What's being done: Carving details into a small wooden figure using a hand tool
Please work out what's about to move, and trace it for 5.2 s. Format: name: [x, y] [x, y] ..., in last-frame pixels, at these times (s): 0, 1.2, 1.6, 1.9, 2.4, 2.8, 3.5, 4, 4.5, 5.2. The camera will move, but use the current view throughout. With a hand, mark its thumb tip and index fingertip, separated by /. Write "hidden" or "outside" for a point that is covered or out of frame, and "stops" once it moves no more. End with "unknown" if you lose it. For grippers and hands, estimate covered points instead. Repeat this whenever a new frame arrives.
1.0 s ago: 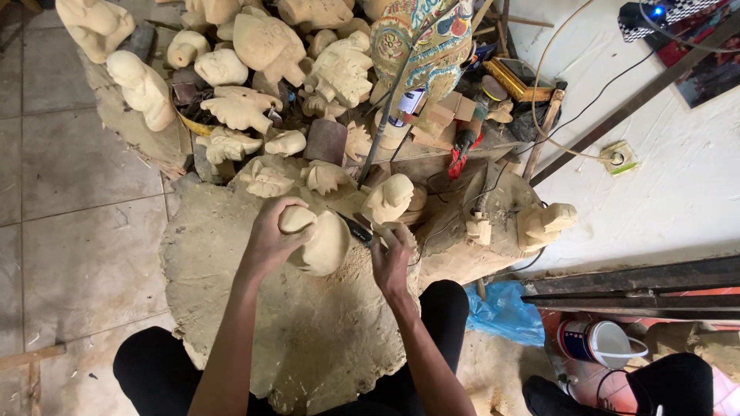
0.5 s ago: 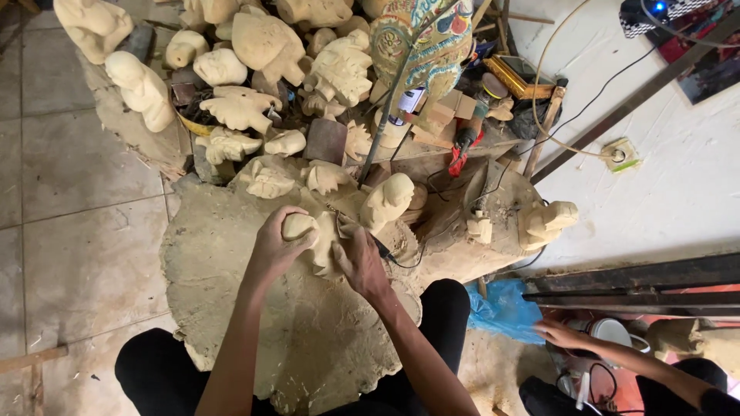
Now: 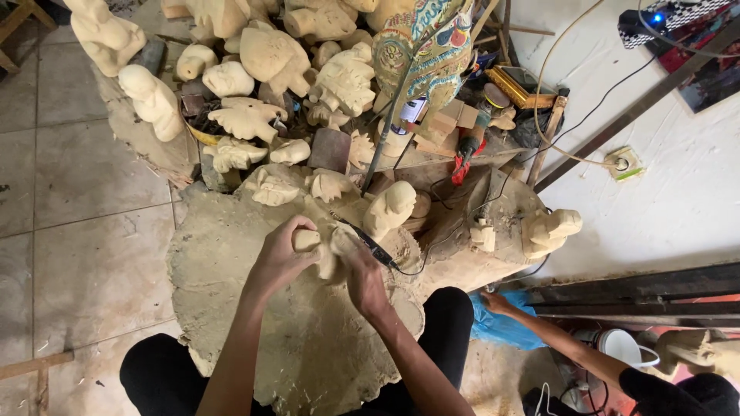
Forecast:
small rounded wooden figure: [320, 246] [327, 257] [329, 257] stops
small piece of sandpaper: [340, 237] [347, 226] [339, 234] [354, 230] [341, 236] [352, 231] [351, 228] [361, 222] [361, 221] [348, 231]
left hand: [323, 256]/[317, 233] [328, 273]/[313, 241] [329, 270]/[317, 243] [328, 267]/[319, 243] [329, 267]/[320, 244] [326, 264]/[318, 243] [328, 267]/[322, 246] stops
right hand: [347, 246]/[338, 234] [349, 241]/[340, 232] [358, 229]/[348, 220] [358, 232]/[348, 221] [348, 254]/[333, 244] [358, 255]/[346, 248] [358, 247]/[342, 236] [359, 234]/[350, 227] [358, 216]/[340, 212] [347, 253]/[338, 235]

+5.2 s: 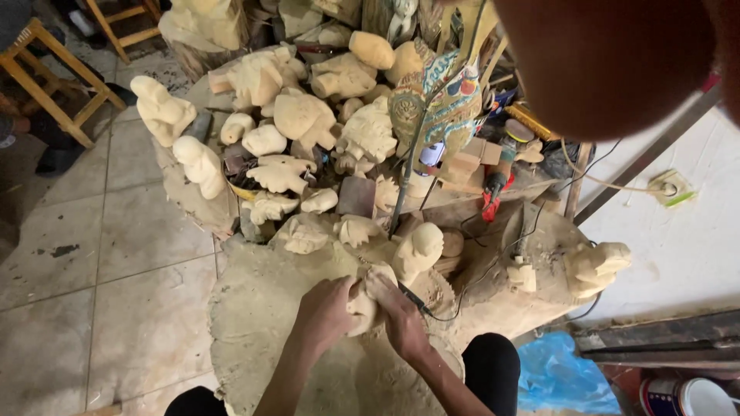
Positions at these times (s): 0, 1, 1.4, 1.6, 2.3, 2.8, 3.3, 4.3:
small rounded wooden figure: [363, 300] [367, 292] [358, 293] [355, 289] [349, 290] [351, 296] [351, 296] [345, 303]
small piece of sandpaper: [377, 277] [391, 262] [365, 275] [358, 274] [351, 291] [377, 278] [364, 291] [350, 298]
left hand: [361, 317]/[354, 292] [358, 315]/[353, 284] [360, 329]/[354, 284] [355, 320]/[352, 284] [351, 324]/[348, 271] [357, 323]/[344, 269] [341, 322]/[339, 269] [357, 343]/[323, 282]
right hand: [377, 300]/[366, 282] [391, 277]/[381, 268] [360, 301]/[356, 277] [358, 292]/[351, 275] [364, 303]/[345, 290] [373, 295]/[373, 272] [383, 308]/[354, 313] [346, 314]/[339, 298]

